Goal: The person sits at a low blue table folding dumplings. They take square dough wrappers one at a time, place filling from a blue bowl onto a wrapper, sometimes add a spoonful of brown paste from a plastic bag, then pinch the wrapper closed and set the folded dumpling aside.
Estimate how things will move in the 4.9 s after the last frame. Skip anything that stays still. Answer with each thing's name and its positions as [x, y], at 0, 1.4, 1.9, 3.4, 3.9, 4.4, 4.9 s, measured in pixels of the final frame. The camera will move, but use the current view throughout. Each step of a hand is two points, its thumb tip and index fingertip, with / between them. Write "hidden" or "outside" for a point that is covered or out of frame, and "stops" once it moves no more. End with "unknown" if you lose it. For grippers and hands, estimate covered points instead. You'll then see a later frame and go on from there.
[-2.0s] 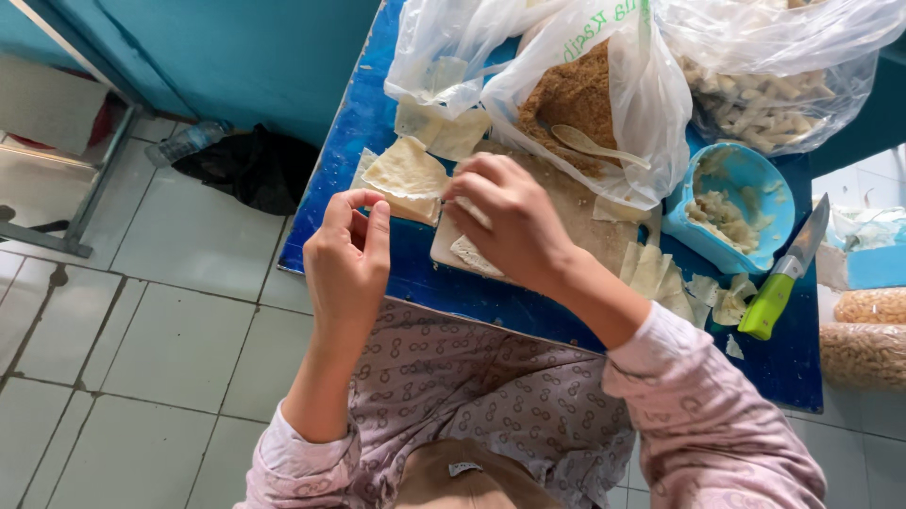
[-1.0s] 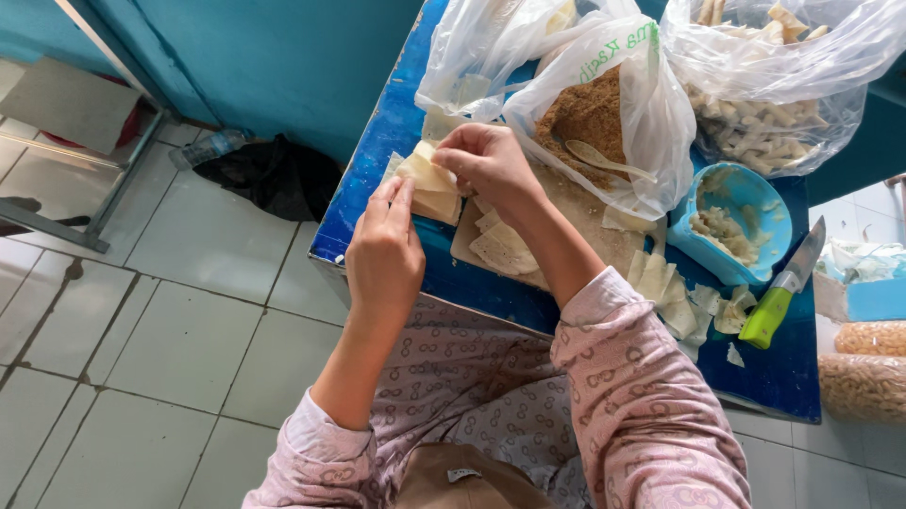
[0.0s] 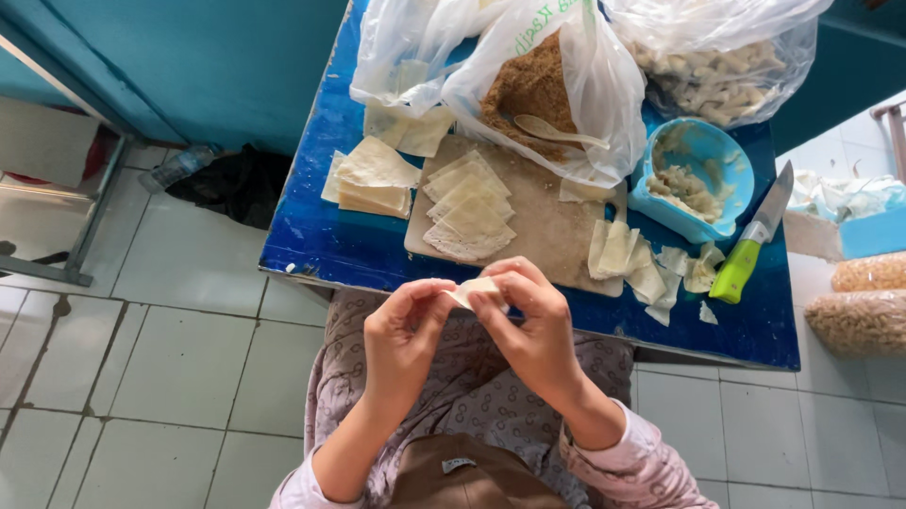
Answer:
square dough wrapper: [473, 291] [471, 247] stops
left hand: [449, 292]/[448, 279] [432, 222]/[429, 206] [437, 224]/[433, 207] [437, 246]/[447, 218] [433, 245]/[441, 224] [431, 223]/[431, 217] [430, 224]/[428, 216]
right hand: [474, 298]/[481, 293] [659, 236]/[668, 226] [656, 226]/[667, 215] [532, 239]/[472, 201] [534, 224]/[490, 190] [575, 241]/[551, 203] [631, 237]/[642, 222]

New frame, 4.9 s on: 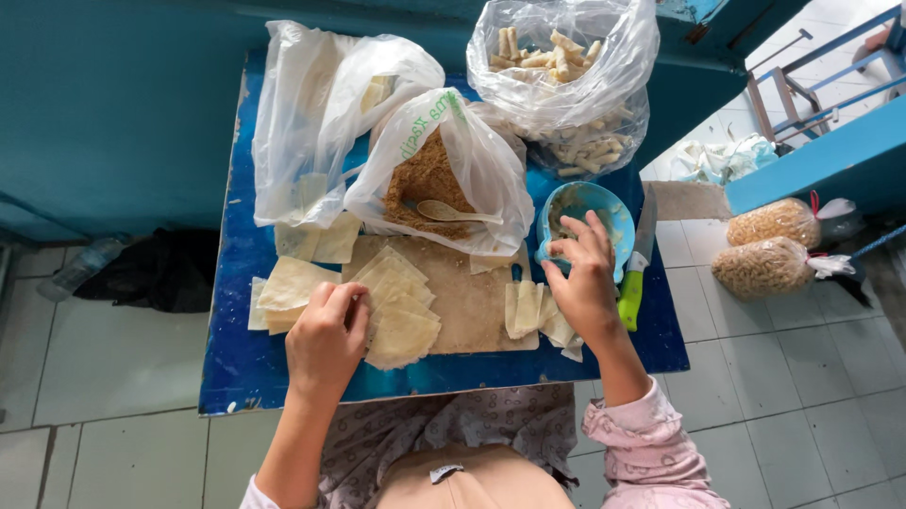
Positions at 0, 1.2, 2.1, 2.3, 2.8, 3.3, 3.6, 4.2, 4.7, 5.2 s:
white plastic spoon: [453, 213] [453, 213] [453, 213] [453, 213] [453, 213] [453, 213] [445, 209] [430, 191] [472, 242] [496, 321]
square dough wrapper: [402, 334] [402, 334] [402, 334] [402, 334] [403, 328] [472, 314] stops
left hand: [365, 300]/[361, 292] [378, 288]/[374, 281] [364, 293]/[360, 284] [368, 290]/[363, 282] [376, 309]/[370, 305] [387, 311]/[380, 308] [442, 319]/[427, 318] [433, 322]/[433, 308] [435, 325]/[434, 318] [436, 321]/[436, 299]
right hand: [546, 265]/[552, 252] [451, 255]/[406, 232] [588, 282]/[583, 242] [557, 311]/[539, 288] [440, 318]/[428, 286] [507, 263]/[508, 252] [469, 215]/[478, 210] [451, 179]/[444, 182] [516, 235]/[504, 235] [529, 346]/[525, 335]

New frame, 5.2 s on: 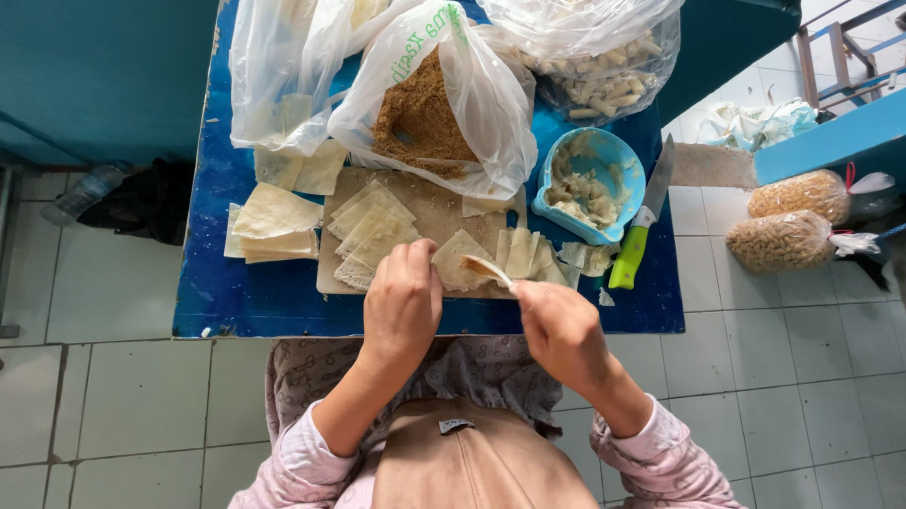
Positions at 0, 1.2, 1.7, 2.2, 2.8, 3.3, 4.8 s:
white plastic spoon: [488, 270] [434, 138] stops
left hand: [428, 267]/[429, 245] [454, 272]/[444, 269] [457, 272]/[445, 270] [458, 272]/[447, 265] [451, 288]/[455, 271] [457, 267]/[452, 261] [442, 272]/[441, 264]
right hand: [521, 299]/[518, 287] [493, 258]/[491, 245] [494, 265]/[502, 264] [482, 263]/[484, 246] [484, 289]/[478, 273] [472, 272]/[476, 267] [470, 268]/[472, 255]

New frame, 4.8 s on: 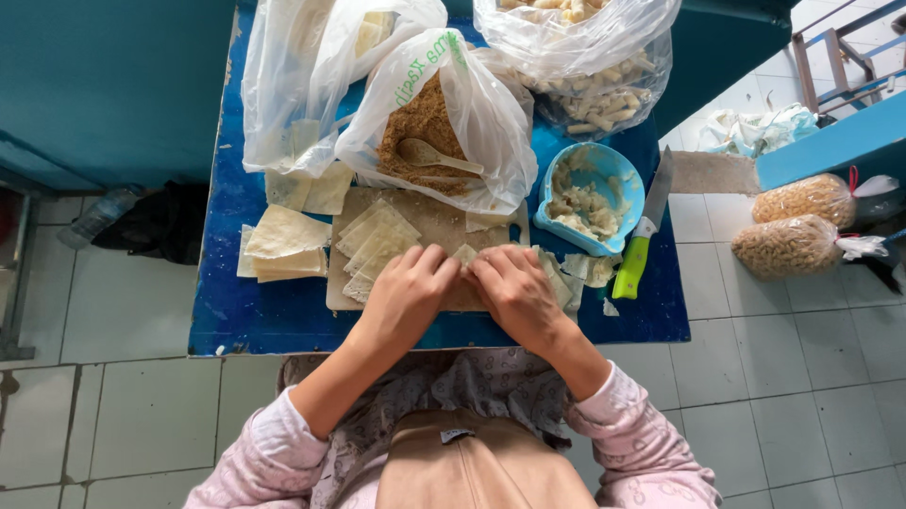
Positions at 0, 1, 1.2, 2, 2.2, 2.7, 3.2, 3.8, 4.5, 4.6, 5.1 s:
white plastic spoon: [436, 157] [436, 157] [436, 157] [436, 157] [436, 157] [436, 157] [436, 157] [435, 144] [438, 145] [444, 144] [489, 261]
square dough wrapper: [464, 263] [461, 276] [463, 272] [487, 115] outside hidden hidden hidden hidden hidden hidden
square dough wrapper: [365, 280] [365, 280] [365, 280] [365, 280] [365, 280] [384, 279] [459, 276] [459, 276] [460, 277] [460, 277] [450, 280]
left hand: [447, 286]/[446, 278] [449, 293]/[453, 278] [443, 300]/[450, 266] [340, 250]/[333, 215] [345, 236]/[340, 230] [370, 248]/[362, 248] [391, 273]/[382, 264] [437, 283]/[425, 276] [439, 282]/[433, 273] [438, 283]/[433, 274] [428, 293]/[420, 262]
right hand: [474, 282]/[476, 268] [472, 287]/[472, 274] [479, 286]/[474, 268] [506, 125]/[516, 132] outside [446, 292]/[443, 284] [488, 200]/[488, 192] [463, 138]/[456, 132] [479, 127]/[469, 129] [492, 130]/[481, 131] [541, 248]/[530, 246]

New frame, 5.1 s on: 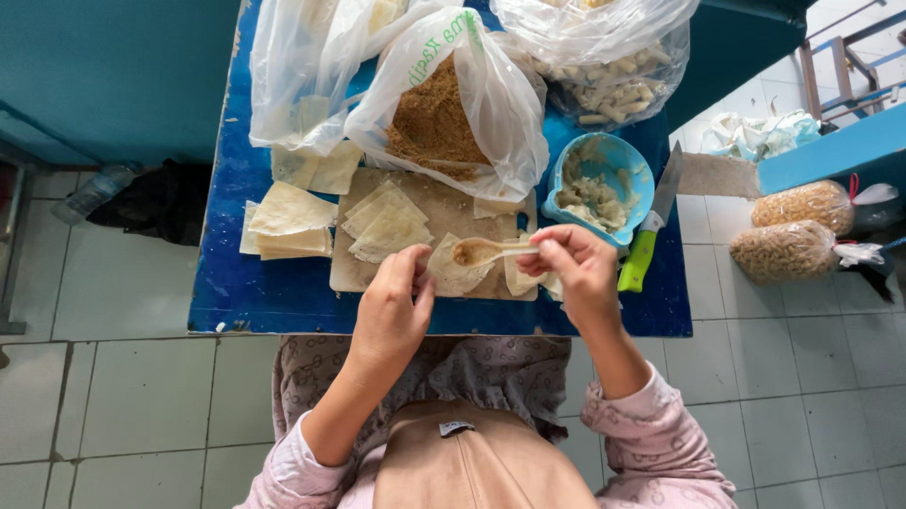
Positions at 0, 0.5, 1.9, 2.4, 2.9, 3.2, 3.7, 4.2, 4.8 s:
white plastic spoon: [494, 250] [475, 281] [435, 145] stops
left hand: [431, 280]/[424, 248] [436, 276]/[428, 243] [451, 281]/[449, 268] [450, 291]/[450, 276] [446, 278]/[445, 271] [444, 277]/[441, 270] [445, 265]/[439, 260] [444, 280]/[434, 275] [443, 279]/[437, 268]
right hand: [546, 240]/[535, 237] [507, 309]/[501, 302] [466, 279]/[468, 270] [466, 277]/[471, 274] [462, 275]/[466, 272] [467, 283]/[459, 277] [460, 271]/[460, 262] [461, 285]/[461, 278] [465, 286]/[457, 264]

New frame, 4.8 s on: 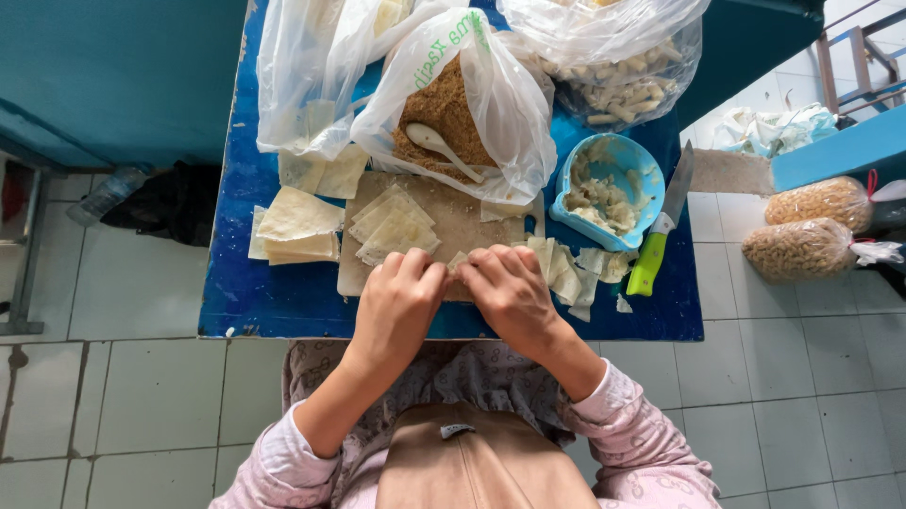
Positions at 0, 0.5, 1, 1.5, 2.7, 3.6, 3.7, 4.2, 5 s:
white plastic spoon: [442, 148] [442, 148] [442, 148] [442, 148] [443, 144] [477, 152] [487, 184] [465, 267] [471, 160]
square dough wrapper: [396, 238] [396, 238] [396, 238] [396, 238] [396, 238] [444, 262] stops
left hand: [450, 282]/[443, 271] [440, 291]/[451, 261] [426, 262]/[420, 219] [375, 234]/[366, 213] [423, 268]/[405, 256] [425, 266]/[421, 247] [425, 267]/[421, 247] [425, 269]/[417, 243] [446, 272]/[440, 261]
right hand: [472, 288]/[464, 266] [475, 278]/[469, 260] [467, 269]/[462, 243] [565, 11]/[581, 22] [479, 181]/[477, 166] [520, 157]/[510, 158] [532, 187]/[521, 188] [512, 301]/[502, 281] [478, 268]/[487, 260]

